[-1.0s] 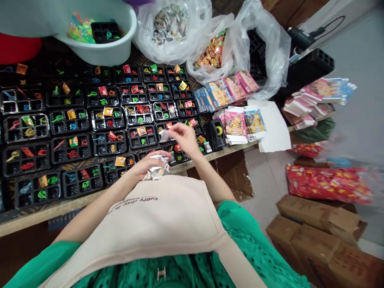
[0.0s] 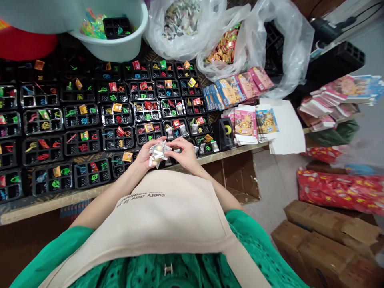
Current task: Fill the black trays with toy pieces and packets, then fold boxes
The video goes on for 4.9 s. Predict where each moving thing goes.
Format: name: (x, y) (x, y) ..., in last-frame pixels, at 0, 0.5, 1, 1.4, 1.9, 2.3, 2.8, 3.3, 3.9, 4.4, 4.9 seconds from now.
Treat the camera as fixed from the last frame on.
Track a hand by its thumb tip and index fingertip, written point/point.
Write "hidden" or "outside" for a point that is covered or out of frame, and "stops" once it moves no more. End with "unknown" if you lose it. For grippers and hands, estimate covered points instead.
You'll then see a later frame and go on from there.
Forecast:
bunch of small clear packets: (158, 153) (158, 156) (147, 177) (143, 191) (133, 198) (116, 195) (108, 169) (114, 157) (112, 151) (91, 158) (111, 166)
small clear candy packet: (167, 148) (210, 123) (193, 127) stops
small clear candy packet: hidden hidden (175, 155) (177, 156) (177, 155) (177, 152) (156, 131) stops
left hand: (161, 143)/(165, 138) (158, 146)/(165, 142) (154, 179)/(160, 169) (152, 198)/(157, 190) (143, 206)/(145, 195) (122, 195)/(121, 186) (105, 158)/(106, 156) (111, 147)/(110, 147) (108, 141)/(108, 142) (86, 148)/(87, 150) (107, 154)/(106, 155)
right hand: (164, 152)/(165, 147) (213, 119)/(207, 120) (175, 154)/(174, 146) (172, 154)/(173, 155) (171, 159)/(170, 155) (166, 148)/(169, 149) (137, 140)/(139, 131) (116, 163)/(112, 166) (118, 151)/(114, 139) (127, 156)/(128, 157) (114, 167)/(109, 163)

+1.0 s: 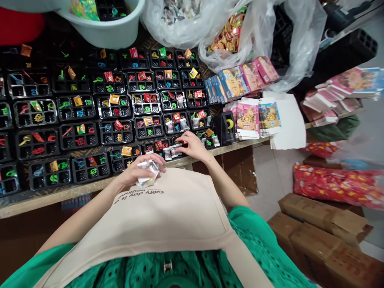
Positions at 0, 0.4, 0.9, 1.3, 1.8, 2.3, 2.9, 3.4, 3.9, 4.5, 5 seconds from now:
bunch of small clear packets: (148, 172) (144, 186) (133, 193) (117, 190) (108, 163) (114, 152) (112, 145) (89, 153) (111, 160) (86, 162) (52, 182)
small clear candy packet: (176, 150) (177, 150) (178, 150) (177, 147) (156, 125) stops
small clear candy packet: hidden hidden hidden hidden hidden hidden hidden hidden hidden (110, 152) (116, 162)
left hand: (155, 174)/(161, 164) (153, 193)/(158, 185) (144, 201)/(146, 190) (123, 190)/(121, 180) (104, 152)/(105, 150) (110, 141)/(109, 141) (106, 135)/(106, 136) (83, 141)/(85, 144) (106, 148)/(105, 149) (76, 151)/(80, 150) (35, 172)/(43, 170)
right hand: (176, 148)/(175, 140) (173, 149)/(174, 150) (172, 153)/(171, 150) (167, 143)/(170, 143) (137, 133)/(139, 125) (115, 158)/(112, 160) (117, 145)/(112, 133) (127, 150)/(128, 152) (114, 161)/(108, 157) (110, 146)/(113, 149) (98, 151)/(91, 151)

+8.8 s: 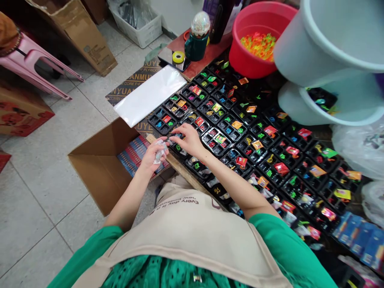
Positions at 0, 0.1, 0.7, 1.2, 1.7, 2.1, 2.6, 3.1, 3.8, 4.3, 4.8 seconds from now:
bunch of small clear packets: (161, 153) (164, 153) (157, 145) (159, 143) (157, 141) (152, 140) (165, 135) (169, 126) (167, 128) (161, 126) (172, 124)
left hand: (165, 147)/(166, 138) (171, 149)/(170, 137) (163, 138)/(161, 131) (160, 129)/(164, 130) (159, 128)/(164, 131) (151, 126)/(157, 127) (167, 120)/(168, 121) (171, 113)/(172, 115) (168, 112)/(171, 114) (161, 113)/(165, 114) (175, 113)/(177, 113)
right hand: (169, 137)/(170, 134) (165, 142)/(169, 141) (172, 120)/(172, 122) (163, 134)/(161, 134) (163, 132)/(165, 132) (156, 111)/(155, 113) (165, 131)/(161, 129) (173, 103)/(173, 108) (169, 119)/(166, 119) (173, 92)/(174, 95) (172, 132)/(169, 134)

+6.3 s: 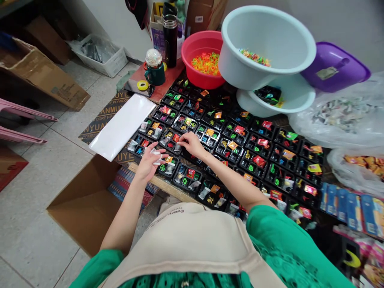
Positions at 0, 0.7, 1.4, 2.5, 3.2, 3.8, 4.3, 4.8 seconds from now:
bunch of small clear packets: (160, 158) (190, 160) hidden hidden hidden hidden hidden hidden
large bunch of small clear packets: hidden hidden hidden hidden hidden hidden (353, 112) (306, 170)
left hand: (163, 155)/(157, 142) (191, 152)/(192, 149) (193, 150)/(192, 148) (347, 129)/(341, 126) (339, 135)/(349, 114) (340, 129)/(338, 125) outside/(362, 120) (319, 167)/(316, 171)
right hand: (177, 143)/(179, 143) (191, 151)/(193, 153) (208, 164)/(208, 156) (333, 277)/(329, 262) (324, 277)/(322, 264) (311, 272)/(313, 262) (320, 271)/(322, 265) (330, 275)/(326, 267)

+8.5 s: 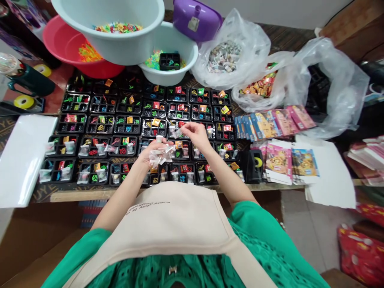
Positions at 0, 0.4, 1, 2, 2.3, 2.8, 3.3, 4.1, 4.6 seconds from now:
large bunch of small clear packets: (162, 153) (150, 154) (146, 154) (163, 148) (160, 149) (168, 152) (172, 155) (171, 182) (170, 173)
small clear candy packet: (178, 133) (187, 130) stops
small clear candy packet: hidden hidden hidden (175, 146) (207, 135) (219, 128) (220, 132) stops
left hand: (167, 148)/(165, 142) (155, 146)/(153, 141) (150, 146)/(149, 142) (167, 136)/(168, 136) (165, 136)/(163, 139) (172, 143)/(170, 143) (177, 148)/(177, 145) (179, 178)/(181, 172) (181, 168)/(180, 163)
right hand: (180, 129)/(180, 132) (181, 130)/(183, 128) (191, 130)/(190, 129) (176, 147)/(176, 148) (210, 132)/(206, 133) (217, 127)/(216, 125) (184, 152)/(181, 153) (235, 129)/(230, 132) (171, 155)/(173, 156)

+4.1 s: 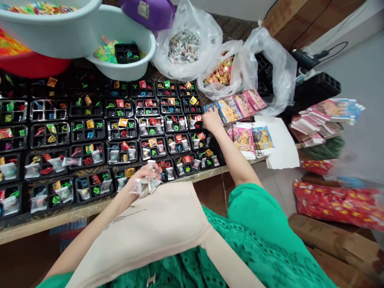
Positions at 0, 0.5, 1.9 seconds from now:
large bunch of small clear packets: (146, 181) (145, 172) (79, 163)
left hand: (155, 175)/(156, 169) (155, 165)/(154, 159) (79, 147)/(75, 148)
right hand: (204, 117)/(201, 120) (142, 153)/(145, 154) (123, 182)/(123, 177)

